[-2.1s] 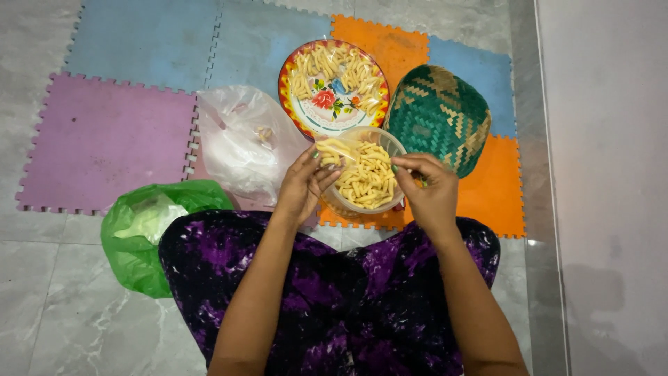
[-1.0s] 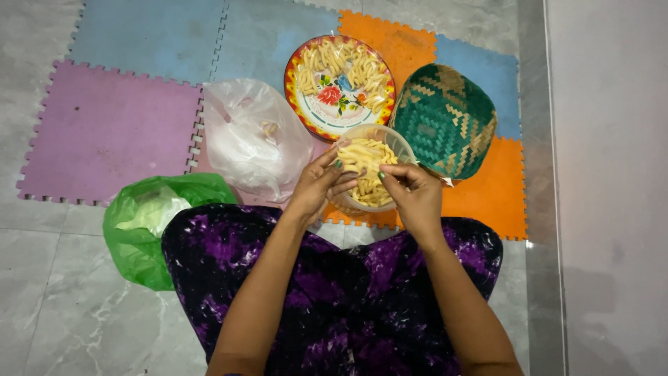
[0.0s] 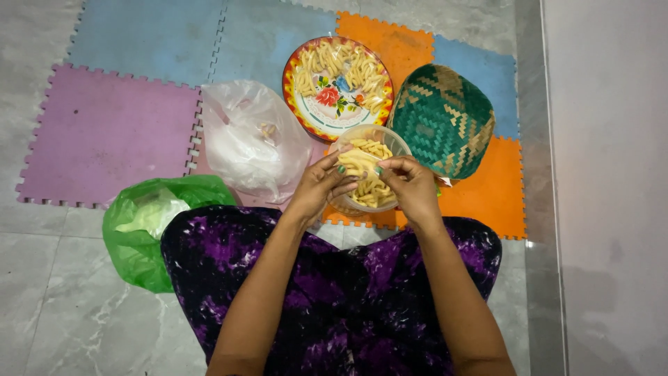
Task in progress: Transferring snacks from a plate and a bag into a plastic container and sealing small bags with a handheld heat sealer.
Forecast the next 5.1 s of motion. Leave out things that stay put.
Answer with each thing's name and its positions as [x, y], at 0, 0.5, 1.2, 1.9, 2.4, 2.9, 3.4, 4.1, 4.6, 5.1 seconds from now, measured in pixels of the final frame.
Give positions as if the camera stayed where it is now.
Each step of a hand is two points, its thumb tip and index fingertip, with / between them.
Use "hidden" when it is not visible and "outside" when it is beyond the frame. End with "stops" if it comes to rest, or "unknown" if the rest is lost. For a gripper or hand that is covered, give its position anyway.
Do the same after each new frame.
small clear bag of snack sticks: [358, 163] [356, 159] [354, 158] [354, 161] [356, 166] [368, 185] [364, 189] [362, 193] [358, 193] [355, 189]
left hand: [345, 168]/[346, 148] [347, 170]/[343, 146] [343, 169]/[338, 145] [346, 170]/[343, 149] [352, 178]/[352, 157] [359, 183]/[366, 170] [354, 179]/[365, 164] [358, 180]/[367, 173] [355, 181]/[360, 174] [349, 175]/[353, 170]
right hand: [377, 172]/[378, 165] [375, 171]/[374, 165] [378, 175]/[371, 166] [368, 181]/[371, 166] [374, 169]/[374, 159] [380, 174]/[378, 168] [373, 181]/[369, 171] [371, 187]/[365, 180] [368, 192]/[362, 188] [368, 195]/[361, 185]

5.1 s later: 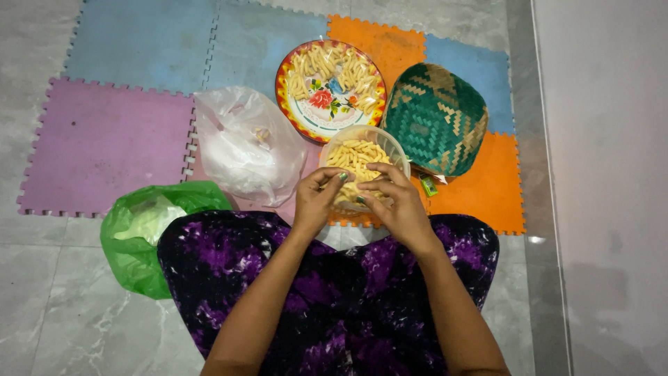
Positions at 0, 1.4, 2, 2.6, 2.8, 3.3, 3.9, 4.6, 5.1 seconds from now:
small clear bag of snack sticks: [350, 190] [356, 185] [356, 188] [354, 188] [357, 189] [359, 191] [363, 200] stops
red stapler-like sealer: hidden hidden hidden hidden hidden [425, 195] [397, 185] [399, 185] [418, 185]
left hand: [343, 177]/[347, 171] [348, 177]/[351, 173] [346, 180]/[350, 175] [345, 180]/[347, 174] [346, 182]/[350, 178] [347, 182]/[351, 178] [355, 191]/[361, 186] [357, 192]/[363, 185] [352, 191]/[357, 185]
right hand: [362, 196]/[355, 186] [367, 185]/[368, 187] [371, 182]/[373, 184] [390, 173]/[395, 170] [388, 181]/[396, 181] [420, 196]/[435, 180] [366, 194]/[374, 175] [376, 191]/[380, 178] [429, 152]/[411, 157]

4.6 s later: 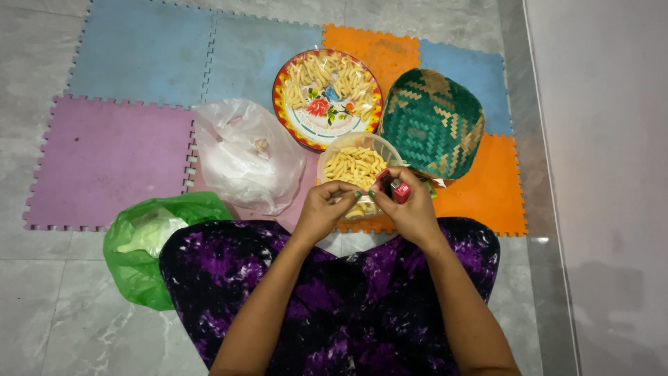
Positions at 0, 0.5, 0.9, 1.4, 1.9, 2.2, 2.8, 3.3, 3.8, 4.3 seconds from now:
red stapler-like sealer: [396, 188] [414, 188] [406, 199] [386, 197] [382, 196] [381, 197] [380, 194] [411, 196] [402, 202] [397, 202]
right hand: [373, 195]/[376, 182] [424, 155]/[406, 161] [420, 166]/[392, 174] [375, 217]/[370, 181] [375, 211]/[372, 183] [375, 212]/[370, 185] [376, 207]/[369, 186] [407, 181]/[400, 155] [374, 207]/[373, 189] [374, 199]/[372, 196]

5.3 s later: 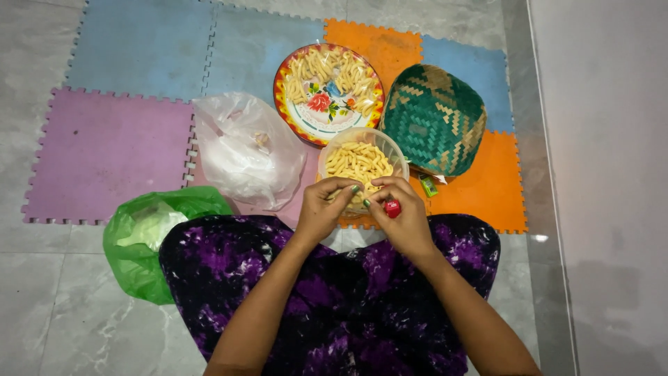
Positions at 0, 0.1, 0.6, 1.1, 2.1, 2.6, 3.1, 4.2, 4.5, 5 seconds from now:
red stapler-like sealer: [392, 208] [394, 208] [394, 203] [392, 203] [393, 204] [393, 201] [389, 200] [392, 201] [392, 201] [406, 200]
right hand: [368, 203]/[370, 200] [369, 202]/[374, 200] [367, 199]/[370, 190] [364, 204]/[367, 195] [373, 203]/[372, 200] [375, 197]/[375, 196] [369, 197]/[369, 196] [370, 197]/[369, 194] [370, 199]/[369, 194] [382, 195]/[395, 160]

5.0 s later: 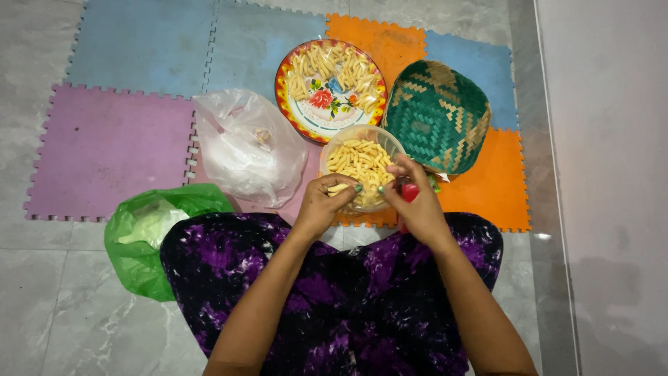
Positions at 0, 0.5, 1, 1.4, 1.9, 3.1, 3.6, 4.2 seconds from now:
red stapler-like sealer: [407, 198] [399, 204] [391, 196] [383, 197] [381, 198] [405, 193] [396, 207] [390, 206]
right hand: [383, 193]/[396, 158] [426, 167]/[383, 179] [376, 214]/[378, 176] [371, 215]/[368, 182] [371, 212]/[367, 183] [395, 194]/[394, 163] [369, 204]/[368, 191] [361, 202]/[361, 190]

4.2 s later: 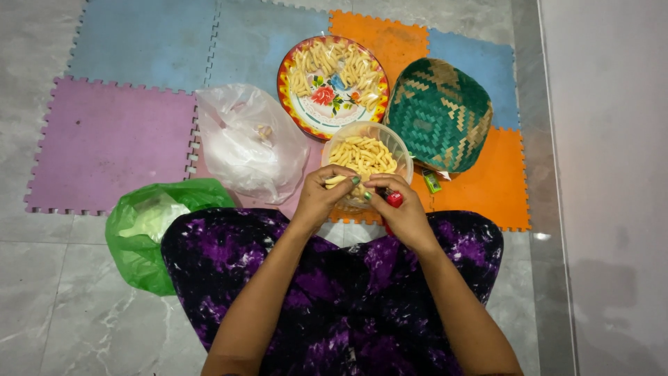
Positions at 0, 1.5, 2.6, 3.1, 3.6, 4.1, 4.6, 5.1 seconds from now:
left hand: [353, 184]/[355, 174] [356, 189]/[357, 172] [355, 184]/[352, 167] [353, 182]/[352, 166] [361, 190]/[362, 172] stops
right hand: [365, 198]/[365, 186] [370, 190]/[370, 189] [423, 166]/[391, 176] [374, 208]/[379, 176] [368, 211]/[373, 179] [370, 209]/[374, 183] stops

